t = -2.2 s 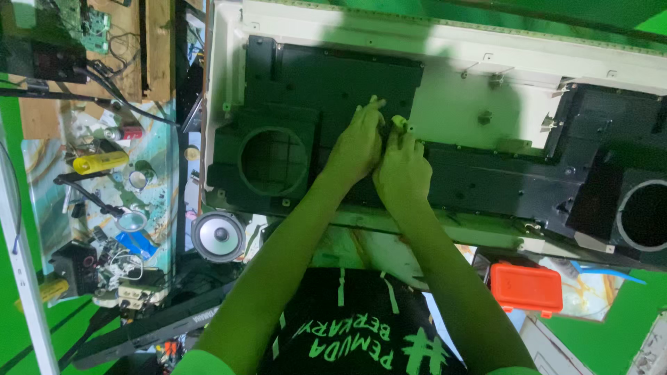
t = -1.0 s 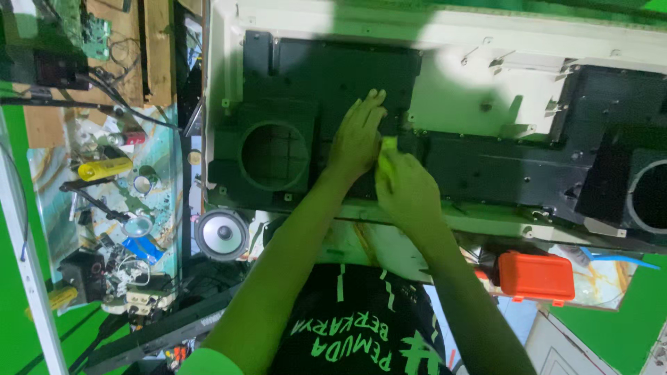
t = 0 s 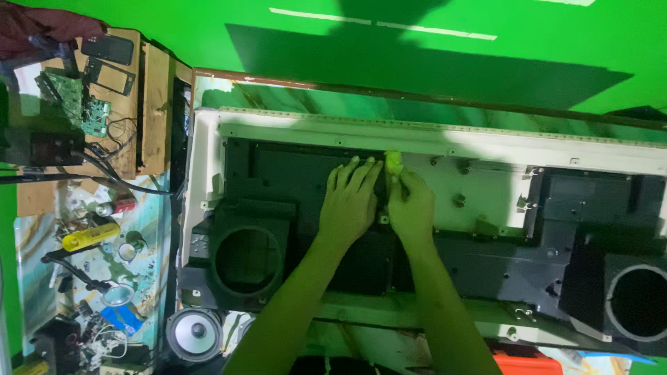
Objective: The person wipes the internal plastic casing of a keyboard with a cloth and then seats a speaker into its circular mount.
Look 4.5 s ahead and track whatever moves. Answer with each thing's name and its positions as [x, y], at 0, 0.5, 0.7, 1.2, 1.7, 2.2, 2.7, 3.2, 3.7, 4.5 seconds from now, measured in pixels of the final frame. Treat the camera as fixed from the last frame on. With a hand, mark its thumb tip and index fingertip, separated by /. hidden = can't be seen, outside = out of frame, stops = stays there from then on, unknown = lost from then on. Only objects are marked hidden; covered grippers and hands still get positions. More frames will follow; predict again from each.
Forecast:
yellow cleaning cloth: [393, 165] [393, 174] [392, 168] [391, 163] [392, 169] [400, 153] [361, 166] [370, 159] [377, 159] [373, 163]
left hand: [372, 194]/[376, 161] [372, 193]/[377, 161] [371, 191]/[376, 161] [371, 192]/[376, 162] [368, 189]/[378, 159] [365, 180]/[359, 160] [359, 176]/[363, 165] [349, 170]/[359, 148] [349, 165]/[358, 149] [351, 179]/[351, 161]
right hand: [395, 178]/[395, 169] [393, 189]/[395, 183] [393, 177]/[398, 167] [390, 168]/[393, 167] [393, 178]/[395, 167] [402, 172]/[407, 160] [374, 180]/[369, 164] [386, 170]/[381, 158] [396, 163]/[399, 150] [398, 176]/[390, 161]

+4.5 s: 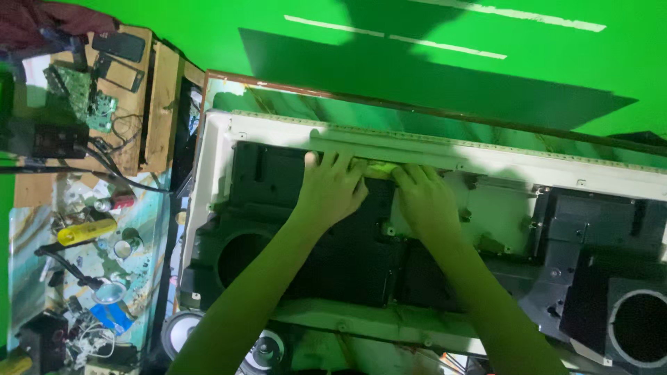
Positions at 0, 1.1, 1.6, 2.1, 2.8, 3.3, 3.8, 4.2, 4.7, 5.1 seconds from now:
yellow cleaning cloth: [380, 170] [366, 167] [383, 171] [295, 157] [377, 163] [360, 167] [296, 153] [273, 164] [280, 159] [279, 164]
left hand: [358, 184]/[358, 166] [347, 183]/[344, 183] [353, 182]/[364, 168] [268, 165]/[278, 151] [353, 172]/[358, 160] [334, 174]/[340, 159] [275, 163]/[276, 153] [285, 191]/[264, 160] [288, 172]/[273, 151] [284, 184]/[265, 145]
right hand: [405, 185]/[398, 169] [388, 180]/[379, 164] [410, 195]/[407, 171] [317, 168]/[314, 158] [403, 176]/[399, 164] [379, 179]/[377, 171] [323, 163]/[319, 151] [289, 166]/[281, 153] [288, 160]/[284, 146] [283, 161]/[307, 136]

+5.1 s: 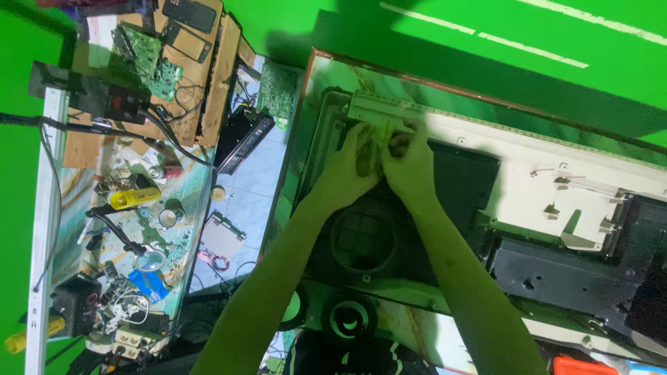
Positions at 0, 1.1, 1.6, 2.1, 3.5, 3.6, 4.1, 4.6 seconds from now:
yellow cleaning cloth: [375, 146] [368, 146] [367, 131] [362, 139] [394, 152] [386, 149] [364, 166] [447, 175]
left hand: [381, 167]/[367, 125] [356, 155]/[355, 128] [353, 154]/[356, 131] [349, 145]/[353, 127] [341, 163]/[338, 136] [356, 177]/[337, 146] [365, 185]/[350, 146] [363, 187]/[353, 149]
right hand: [379, 143]/[405, 122] [368, 164]/[375, 128] [365, 159]/[377, 136] [369, 159]/[367, 137] [412, 171]/[404, 147] [404, 163]/[394, 139] [371, 177]/[360, 165] [460, 178]/[457, 175]

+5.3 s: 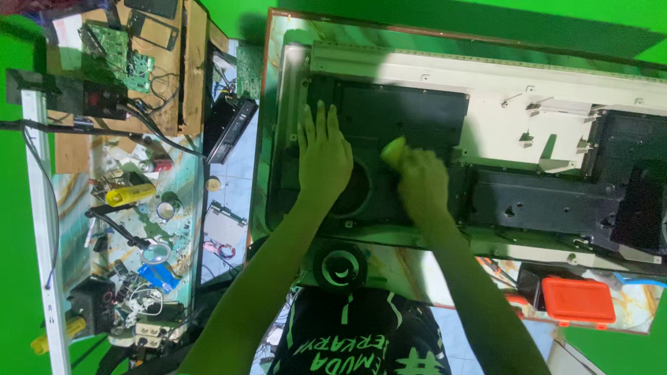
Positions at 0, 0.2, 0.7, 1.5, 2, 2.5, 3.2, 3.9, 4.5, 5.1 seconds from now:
yellow cleaning cloth: [394, 153] [382, 197] [384, 171] [382, 144] [361, 132] [324, 131] [374, 118] [361, 121] [327, 85] [325, 110]
left hand: [342, 138]/[330, 105] [341, 134]/[329, 103] [360, 165]/[351, 132] [352, 168]/[339, 134] [338, 154]/[309, 120] [342, 159]/[308, 117] [343, 153]/[325, 127] [348, 152]/[320, 131] [346, 151]/[320, 129] [347, 155]/[312, 114]
right hand: [409, 176]/[408, 159] [395, 205]/[392, 193] [388, 192]/[387, 177] [389, 153]/[385, 134] [377, 141]/[371, 122] [337, 142]/[332, 132] [389, 124]/[380, 113] [376, 125]/[368, 116] [336, 95]/[325, 85] [341, 123]/[327, 110]

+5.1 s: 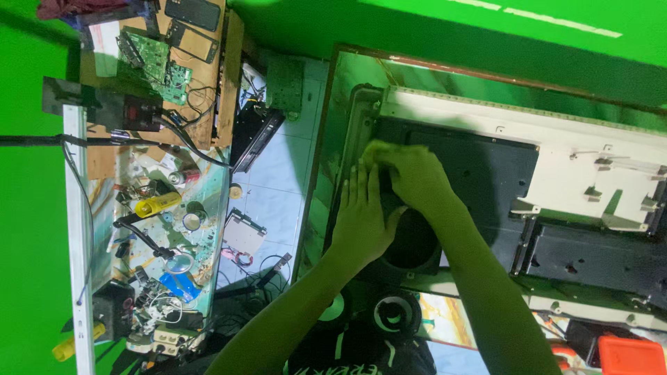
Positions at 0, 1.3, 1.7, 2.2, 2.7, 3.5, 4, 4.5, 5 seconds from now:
yellow cleaning cloth: [377, 154] [378, 153] [380, 170] [374, 174] [372, 178] [370, 116] [375, 115] [376, 135] [376, 133]
left hand: [403, 210]/[370, 165] [400, 211]/[365, 162] [386, 203]/[364, 163] [386, 205]/[365, 167] [378, 198]/[359, 171] [373, 114]/[356, 92] [381, 129]/[367, 111] [377, 147]/[370, 135] [378, 144]/[371, 135]
right hand: [393, 169]/[379, 155] [387, 162]/[378, 154] [387, 177]/[375, 166] [384, 182]/[375, 165] [393, 169]/[391, 158] [394, 181]/[400, 168] stops

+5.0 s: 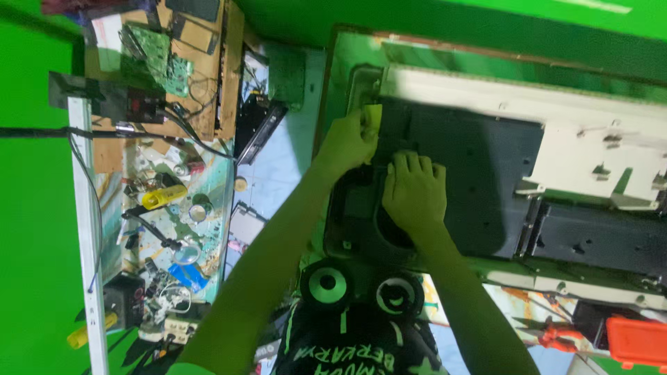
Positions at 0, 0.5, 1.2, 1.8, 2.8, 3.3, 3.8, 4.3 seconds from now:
yellow cleaning cloth: [372, 123] [378, 151] [377, 151] [377, 142] [369, 140] [370, 150] [360, 160] [356, 159]
left hand: [373, 133]/[366, 125] [376, 162]/[365, 129] [376, 171]/[369, 149] [364, 170]/[364, 126] [357, 166]/[358, 136] [351, 162]/[357, 151] [351, 161]/[354, 124] [352, 151]/[352, 120]
right hand: [391, 170]/[398, 157] [392, 170]/[399, 160] [392, 169]/[392, 155] [374, 181]/[387, 142] [372, 173]/[382, 125] [361, 168]/[370, 141] [369, 181]/[365, 149] [366, 176]/[364, 150]

